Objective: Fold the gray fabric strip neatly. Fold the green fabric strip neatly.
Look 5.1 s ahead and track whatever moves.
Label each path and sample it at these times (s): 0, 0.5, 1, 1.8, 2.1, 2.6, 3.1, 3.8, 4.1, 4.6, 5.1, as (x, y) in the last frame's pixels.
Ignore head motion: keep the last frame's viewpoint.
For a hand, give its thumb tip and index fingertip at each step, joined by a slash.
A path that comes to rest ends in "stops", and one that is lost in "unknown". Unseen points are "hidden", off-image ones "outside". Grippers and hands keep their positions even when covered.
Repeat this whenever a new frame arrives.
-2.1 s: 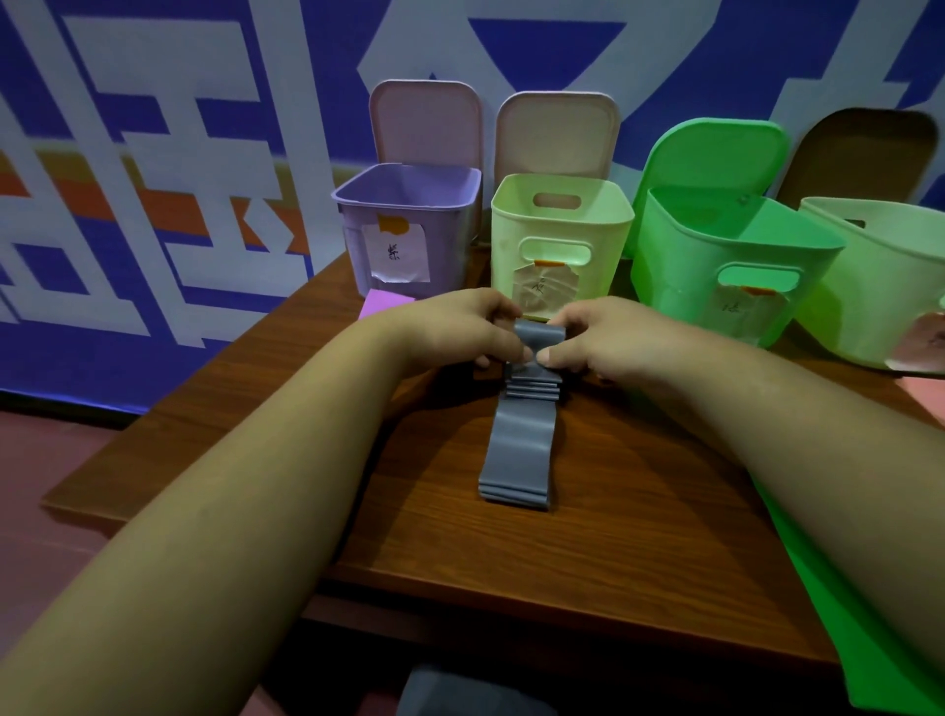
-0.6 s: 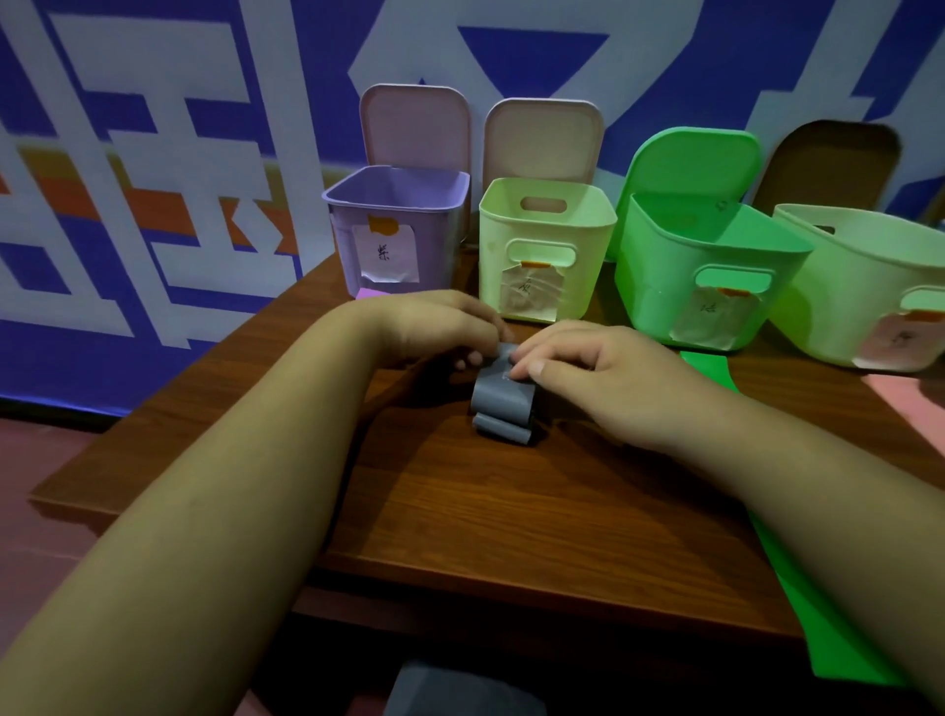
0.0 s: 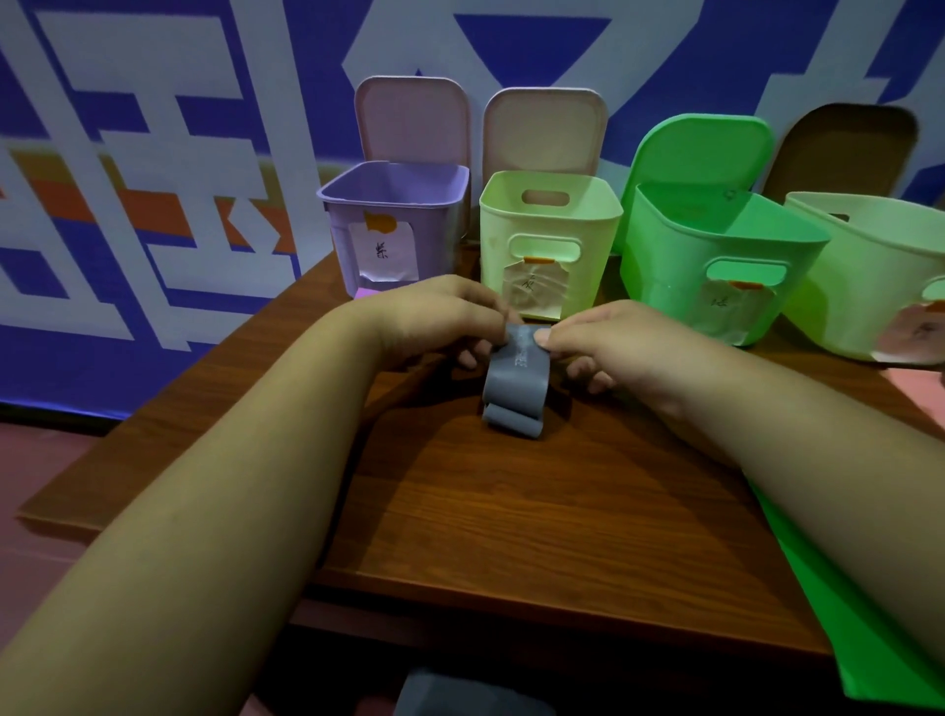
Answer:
gray fabric strip: (517, 379) (525, 337) (529, 326) stops
green fabric strip: (815, 576) (815, 576) (815, 576) (815, 576) (899, 503) (915, 505) (887, 460) (855, 482) (844, 485) (831, 487) (813, 485)
left hand: (495, 335)/(510, 332) (515, 298)/(498, 293) (500, 257)/(505, 252) (708, 355)/(673, 350) (706, 359)/(698, 347) (728, 378)/(712, 370) (721, 356)/(701, 347) (704, 371)/(704, 357) (700, 380)/(706, 360) (694, 379)/(703, 364) (731, 394)/(718, 373)
right hand: (535, 334)/(539, 349) (541, 294)/(553, 310) (612, 295)/(601, 307) (743, 358)/(737, 348) (726, 361)/(715, 339) (749, 334)/(744, 327) (769, 341)/(762, 336) (758, 399)/(758, 394) (763, 404)/(763, 399) (766, 430)/(761, 431) (747, 398)/(732, 378)

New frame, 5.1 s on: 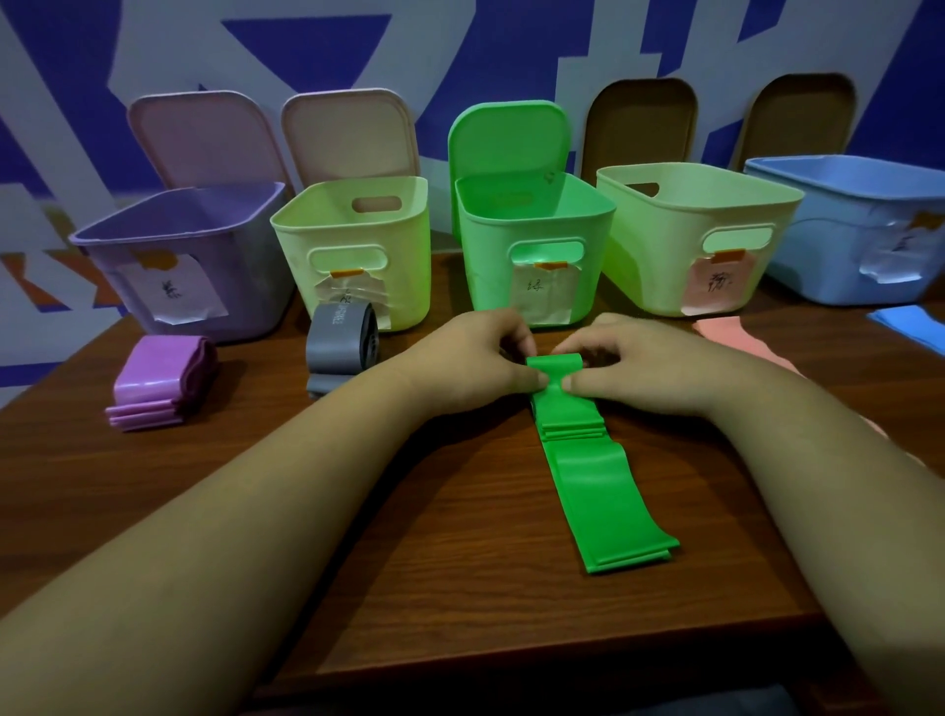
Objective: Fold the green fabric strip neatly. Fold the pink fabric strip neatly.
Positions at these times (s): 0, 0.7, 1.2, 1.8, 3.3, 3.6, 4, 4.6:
green fabric strip: (588, 464) (561, 394) (566, 422) (566, 424) (558, 355) stops
pink fabric strip: (746, 343) (746, 343) (746, 343) (746, 343) (746, 343) outside outside outside
left hand: (547, 377)/(534, 358) (542, 368)/(537, 331) (525, 400)/(549, 371) (551, 388)/(555, 374) (724, 325)/(699, 343) (734, 327)/(716, 311) (779, 343)/(745, 314) (715, 320)/(723, 322)
right hand: (560, 379)/(549, 360) (570, 334)/(564, 320) (567, 379)/(573, 405) (557, 377)/(594, 387) (765, 316)/(762, 321) (749, 323)/(750, 308) (751, 310)/(749, 305) (790, 315)/(795, 311)

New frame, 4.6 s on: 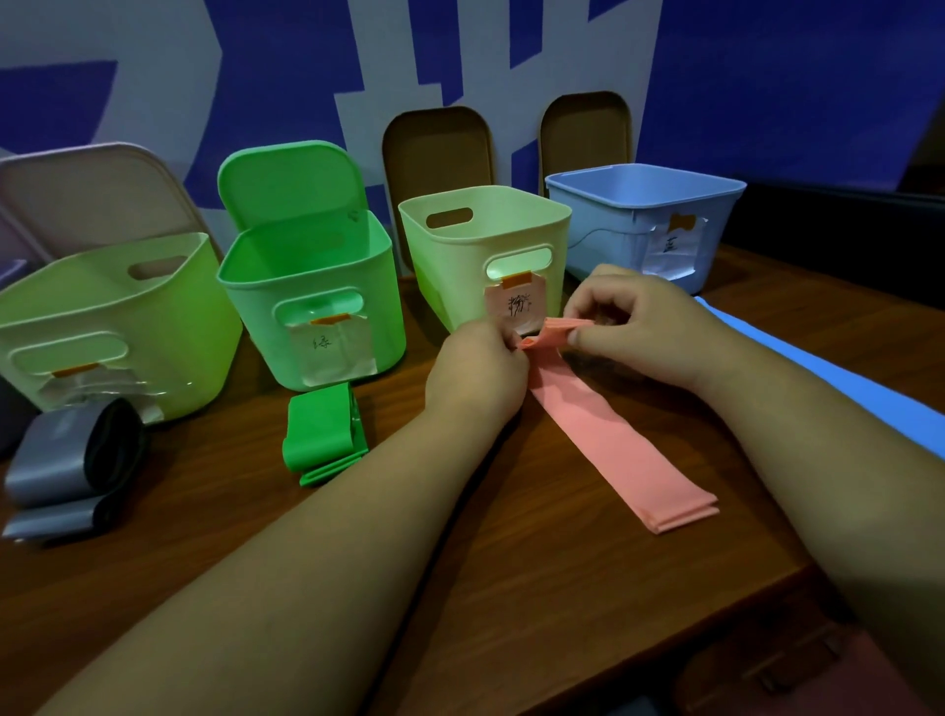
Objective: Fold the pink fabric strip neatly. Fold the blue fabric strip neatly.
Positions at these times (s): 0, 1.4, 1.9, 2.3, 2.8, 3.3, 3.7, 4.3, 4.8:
pink fabric strip: (608, 435) (609, 447) (612, 444) (589, 407) (572, 390) (581, 407) (586, 404) (562, 379) (548, 377)
left hand: (515, 347)/(523, 347) (500, 363)/(524, 352) (538, 370)/(527, 361) (563, 384)/(531, 331) (530, 360)/(528, 304) (527, 385)/(553, 349) (547, 369)/(535, 368) (522, 348)/(519, 344) (684, 306)/(687, 320)
right hand: (566, 336)/(567, 332) (578, 396)/(569, 389) (560, 368)/(543, 352) (553, 328)/(547, 321) (589, 342)/(572, 334) (624, 379)/(586, 389) (582, 363)/(575, 360) (581, 349)/(571, 350) (735, 309)/(741, 323)

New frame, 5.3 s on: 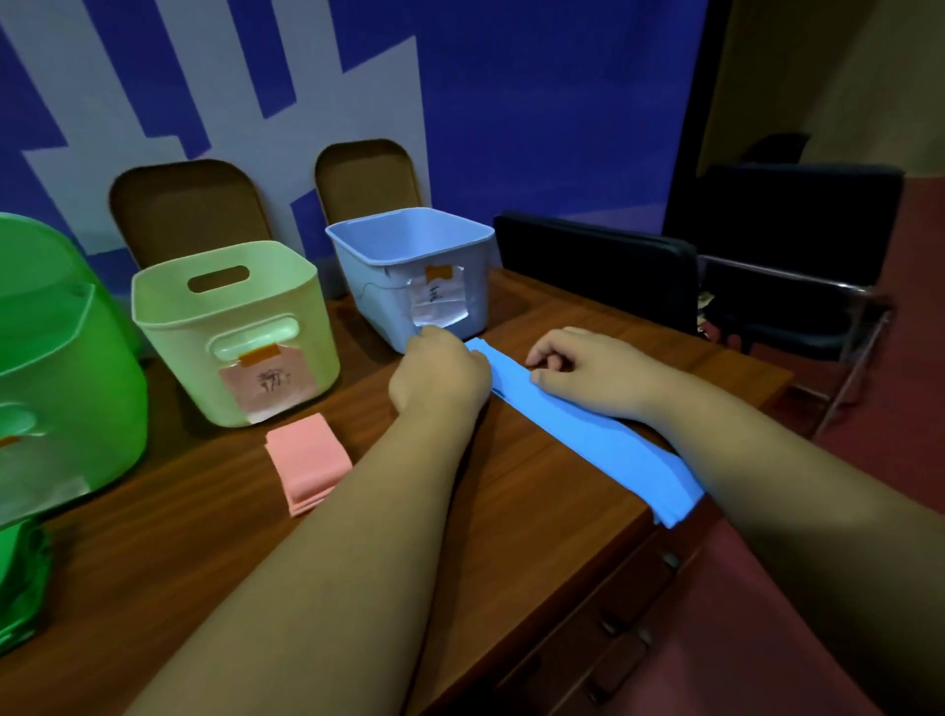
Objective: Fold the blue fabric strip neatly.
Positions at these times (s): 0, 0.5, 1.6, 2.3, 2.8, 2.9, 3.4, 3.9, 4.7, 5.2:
blue fabric strip: (588, 430) (586, 429) (604, 446) (600, 446) (597, 443) (580, 430) (502, 382) (527, 414) (507, 429) (510, 430)
left hand: (465, 348)/(438, 349) (469, 344)/(471, 332) (499, 385)/(522, 359) (526, 387)/(520, 373) (529, 376)/(525, 355) (520, 361)/(511, 341) (487, 355)/(467, 333) (480, 399)/(516, 363) (475, 431)/(485, 384) (474, 425)/(499, 385)
right hand: (533, 372)/(530, 365) (532, 368)/(529, 343) (581, 391)/(555, 385) (574, 377)/(557, 370) (539, 369)/(536, 364) (527, 359)/(526, 354) (498, 322)/(499, 314) (582, 410)/(553, 405) (547, 401)/(544, 409) (553, 391)/(542, 399)

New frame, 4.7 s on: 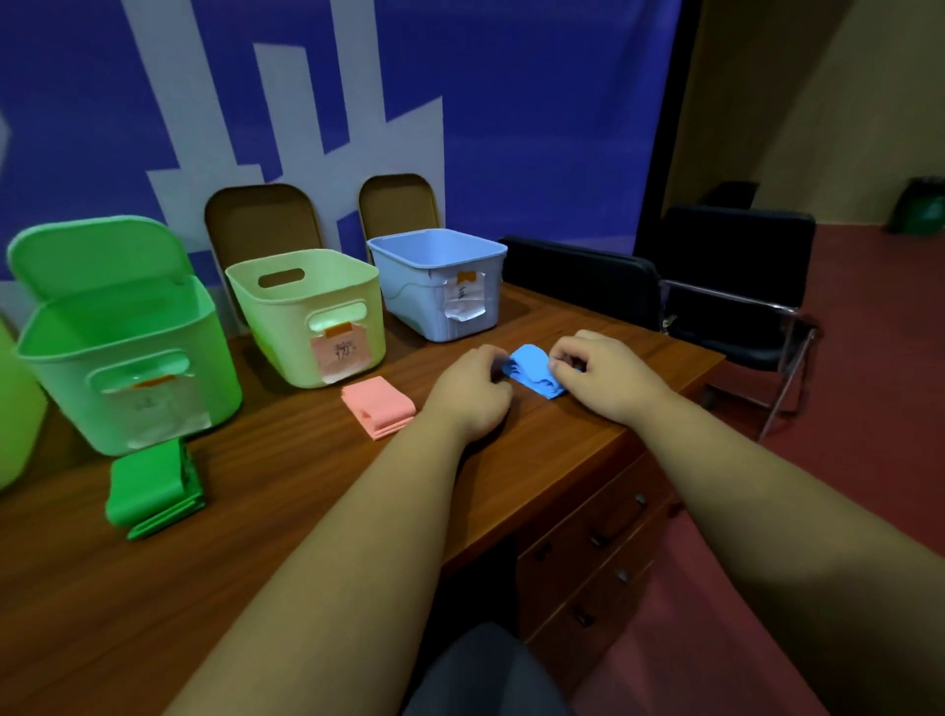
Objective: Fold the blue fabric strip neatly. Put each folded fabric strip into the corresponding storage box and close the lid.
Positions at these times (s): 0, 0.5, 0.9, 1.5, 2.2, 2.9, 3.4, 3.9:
pink fabric strip: (378, 406) (378, 406) (378, 406) (378, 406) (378, 406) (378, 406) (378, 406) (403, 386)
blue fabric strip: (533, 371) (536, 373) (536, 372) (552, 391) (530, 261) (460, 213) (450, 287) (439, 290)
left hand: (500, 387)/(506, 356) (500, 383)/(516, 357) (508, 377)/(511, 353) (543, 348)/(518, 350) (522, 239)/(506, 237) (386, 315)/(384, 333) (370, 378)/(367, 373) (368, 362)/(376, 360)
right hand: (553, 366)/(550, 371) (557, 359)/(548, 366) (554, 363)/(551, 363) (560, 371)/(553, 363) (557, 279)/(558, 284) (476, 201)/(453, 192) (452, 270)/(437, 275) (435, 273)/(424, 283)

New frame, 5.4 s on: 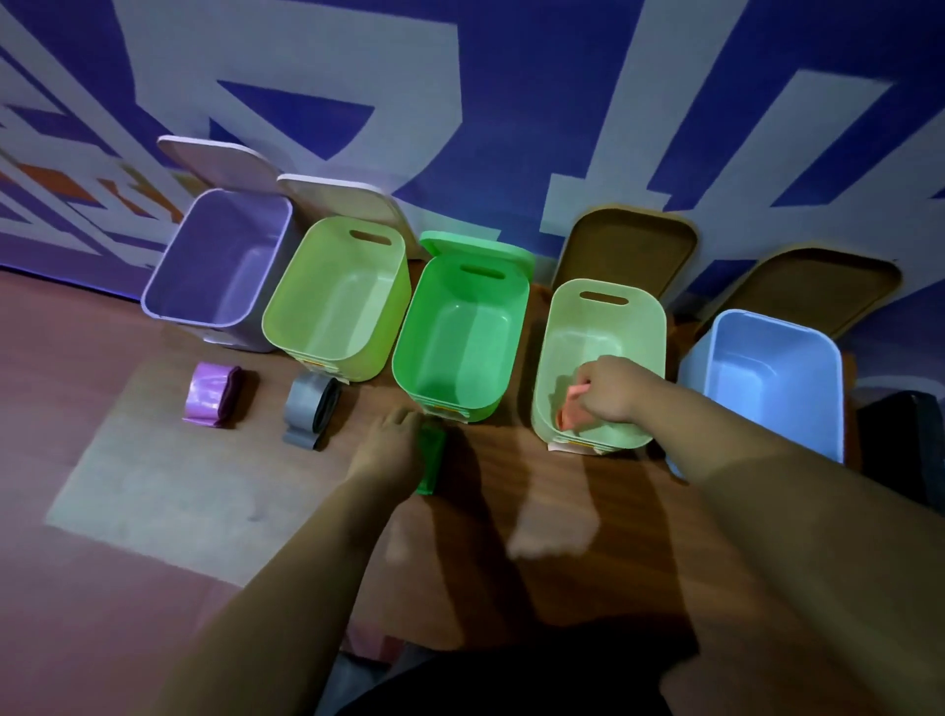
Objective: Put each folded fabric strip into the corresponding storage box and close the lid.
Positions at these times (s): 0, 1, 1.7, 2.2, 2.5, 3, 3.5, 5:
gray fabric strip: (310, 407) (310, 407) (310, 407) (310, 407) (331, 398) (329, 409) (329, 413) (289, 336)
green fabric strip: (430, 456) (454, 481) (470, 407) (448, 333) (446, 366) (445, 368) (429, 366) hidden
pink fabric strip: (574, 409) hidden hidden (555, 381) (555, 381) (555, 381) (555, 381) hidden
left hand: (411, 448)/(423, 421) (447, 479)/(450, 447) (449, 428)/(449, 412) (355, 407)/(363, 410) (310, 405)/(312, 406) (296, 407)/(304, 372) (295, 439)/(300, 392) (234, 326)/(255, 327)
right hand: (586, 398)/(582, 399) (549, 421)/(546, 419) (497, 403)/(496, 390) (460, 330)/(456, 303) (451, 355)/(450, 338) (453, 358)/(453, 338) (434, 349)/(433, 348) (254, 331)/(276, 320)

